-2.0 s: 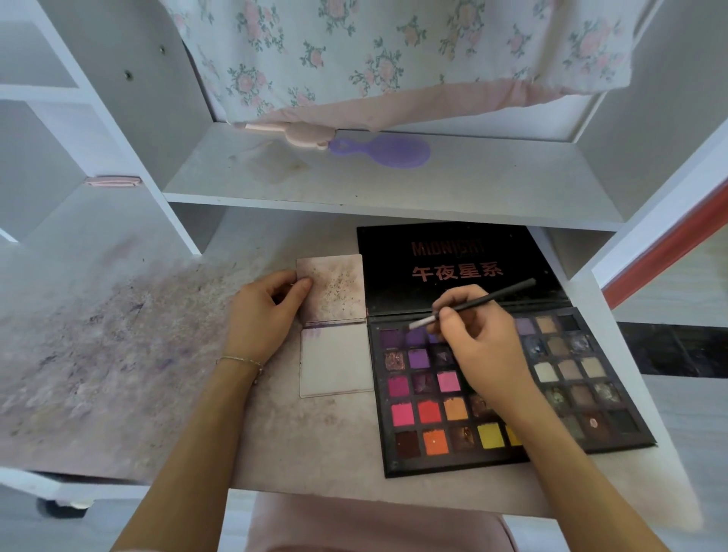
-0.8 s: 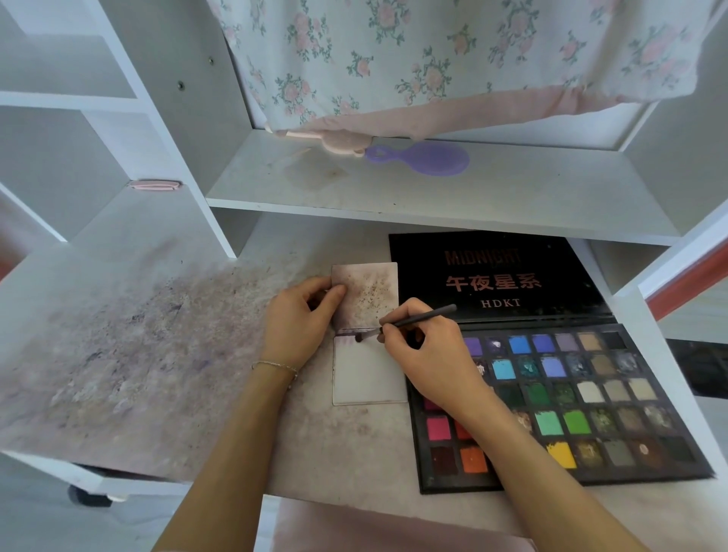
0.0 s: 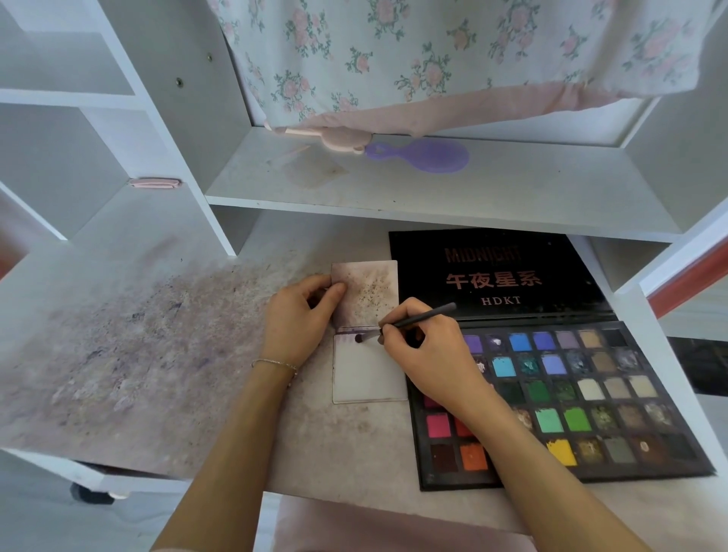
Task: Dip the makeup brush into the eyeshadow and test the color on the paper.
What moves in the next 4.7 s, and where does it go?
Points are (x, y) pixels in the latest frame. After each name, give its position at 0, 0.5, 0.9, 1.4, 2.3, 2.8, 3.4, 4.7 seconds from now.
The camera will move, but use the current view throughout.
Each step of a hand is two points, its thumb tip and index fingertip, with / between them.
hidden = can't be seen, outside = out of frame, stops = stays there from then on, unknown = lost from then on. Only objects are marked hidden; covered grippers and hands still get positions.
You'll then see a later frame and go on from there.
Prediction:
black makeup brush: (406, 321) (409, 316) (451, 305) (610, 354) (598, 359) (483, 325) (416, 319) (412, 321)
right hand: (382, 326)/(380, 327) (384, 318)/(379, 318) (423, 304)/(408, 297) (558, 338)/(567, 332) (550, 348)/(552, 346) (445, 321)/(439, 324) (390, 321)/(391, 323) (385, 325)/(386, 328)

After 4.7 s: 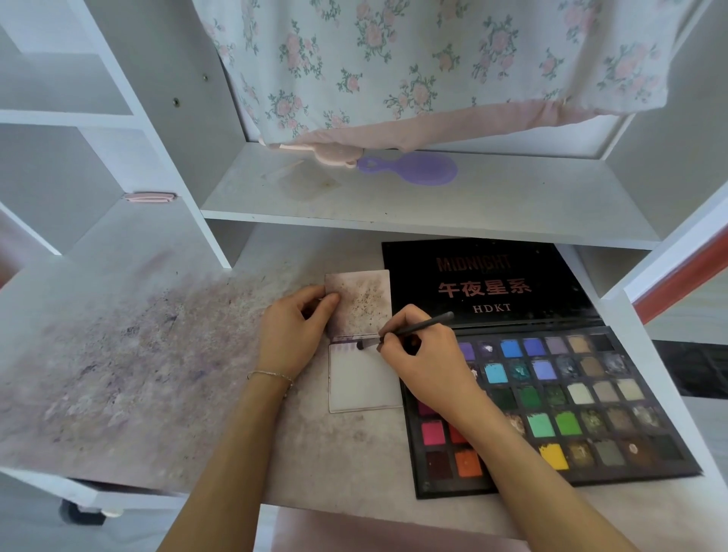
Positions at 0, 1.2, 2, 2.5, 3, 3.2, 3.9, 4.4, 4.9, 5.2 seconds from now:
black makeup brush: (405, 330) (558, 326) (604, 343) (502, 326) (415, 331) (411, 332) (410, 331) (411, 334) (410, 334) (427, 321)
right hand: (379, 334)/(380, 337) (516, 323)/(509, 324) (563, 339)/(559, 345) (465, 327)/(461, 329) (386, 333)/(386, 336) (384, 333)/(384, 336) (385, 335)/(386, 337) (385, 337)/(386, 341) (385, 337)/(384, 340) (400, 319)/(391, 317)

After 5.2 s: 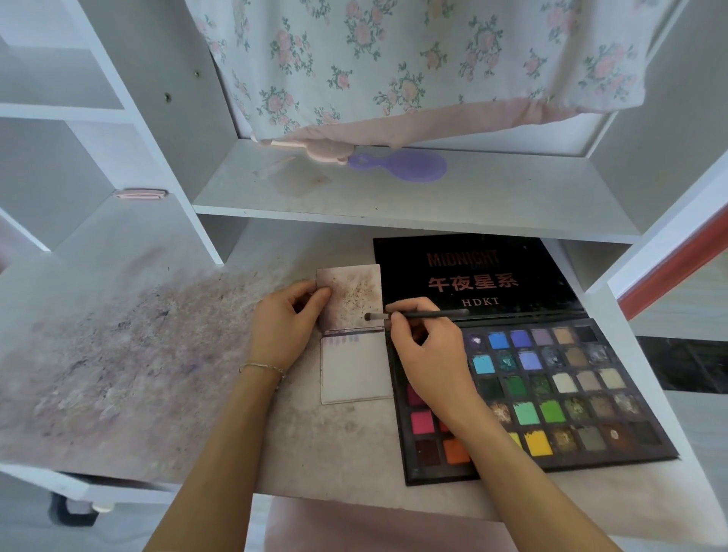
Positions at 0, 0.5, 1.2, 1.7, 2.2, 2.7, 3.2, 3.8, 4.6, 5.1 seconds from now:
black makeup brush: (417, 314) (515, 319) (596, 327) (596, 325) (526, 316) (411, 321) (406, 325) (405, 325) (426, 315) (551, 333)
right hand: (390, 313)/(381, 310) (484, 312)/(476, 306) (559, 326)/(553, 329) (559, 324)/(554, 330) (483, 318)/(481, 319) (382, 326)/(385, 329) (377, 330)/(383, 334) (377, 329)/(381, 334) (395, 313)/(385, 307) (506, 321)/(503, 315)

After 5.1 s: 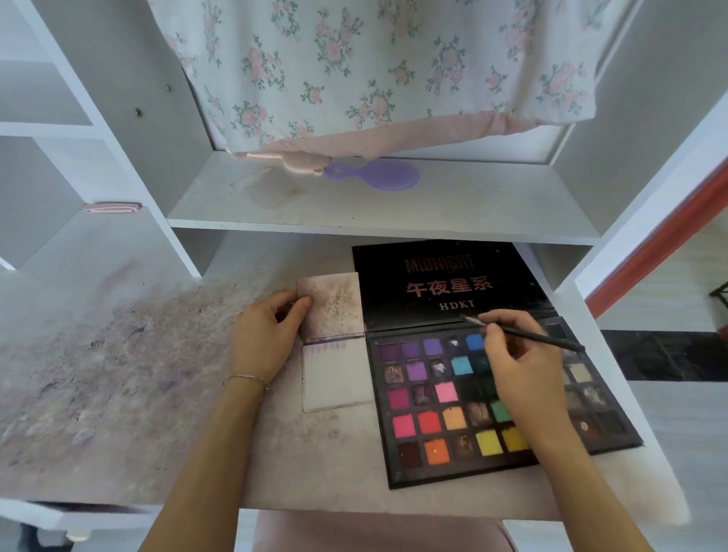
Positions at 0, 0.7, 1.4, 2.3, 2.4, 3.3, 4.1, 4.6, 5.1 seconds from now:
black makeup brush: (523, 333) (583, 347) (490, 335) (401, 324) (400, 322) (398, 321) (474, 313) (626, 342) (625, 344)
right hand: (482, 324)/(478, 318) (553, 340)/(554, 334) (453, 332)/(447, 332) (378, 326)/(379, 330) (377, 324)/(377, 328) (377, 323)/(376, 327) (447, 310)/(439, 301) (594, 331)/(585, 324) (597, 335)/(578, 333)

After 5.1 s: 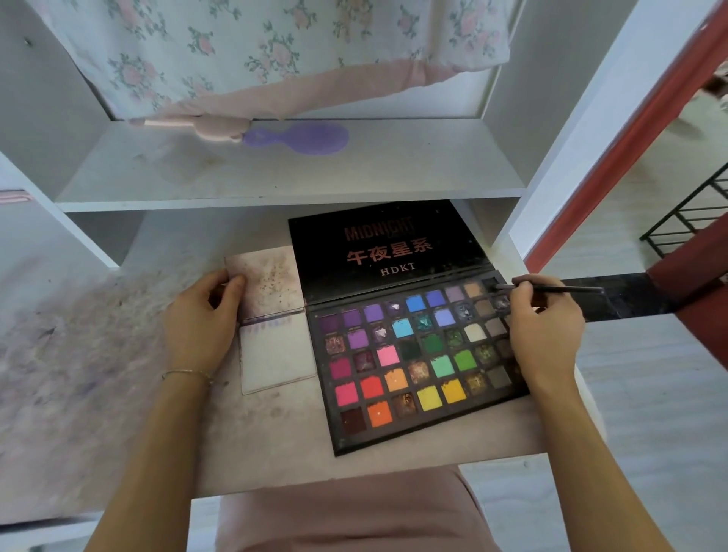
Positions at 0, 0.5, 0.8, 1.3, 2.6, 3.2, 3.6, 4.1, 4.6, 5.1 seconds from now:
black makeup brush: (548, 288) (515, 283) (403, 284) (340, 289) (341, 286) (426, 327) (404, 317) (385, 297) (380, 293) (375, 298)
black eyeshadow palette: (415, 303) (415, 303) (415, 303) (415, 303) (415, 303) (412, 301) (411, 284) stops
left hand: (238, 276)/(238, 275) (238, 275)/(239, 274) (238, 274)/(239, 272) (238, 272)/(241, 273) (237, 272)/(242, 277) (236, 272)/(241, 276) (236, 278)/(243, 279) (242, 321)/(213, 274) (244, 362)/(238, 317) (243, 369)/(241, 314)
right hand: (524, 282)/(508, 282) (487, 277)/(479, 277) (377, 286)/(372, 286) (316, 293)/(311, 296) (317, 290)/(306, 292) (388, 314)/(374, 322) (372, 310)/(361, 311) (356, 303)/(346, 307) (351, 300)/(341, 308) (346, 304)/(334, 309)

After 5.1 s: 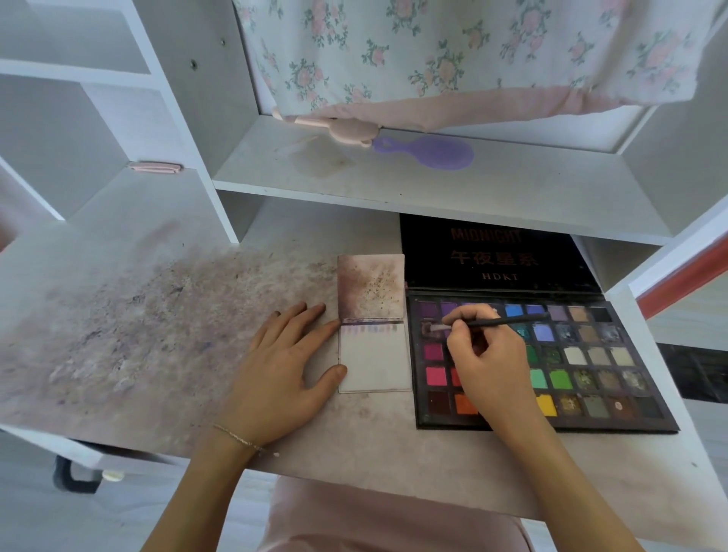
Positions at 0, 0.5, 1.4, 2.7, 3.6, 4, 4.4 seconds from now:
black makeup brush: (486, 322) (397, 324) (385, 329) (529, 317) (492, 323) (402, 328) (395, 329)
right hand: (449, 322)/(442, 325) (369, 324)/(367, 328) (359, 330)/(358, 336) (492, 315)/(483, 319) (455, 320)/(444, 325) (372, 330)/(368, 331) (366, 332)/(362, 333)

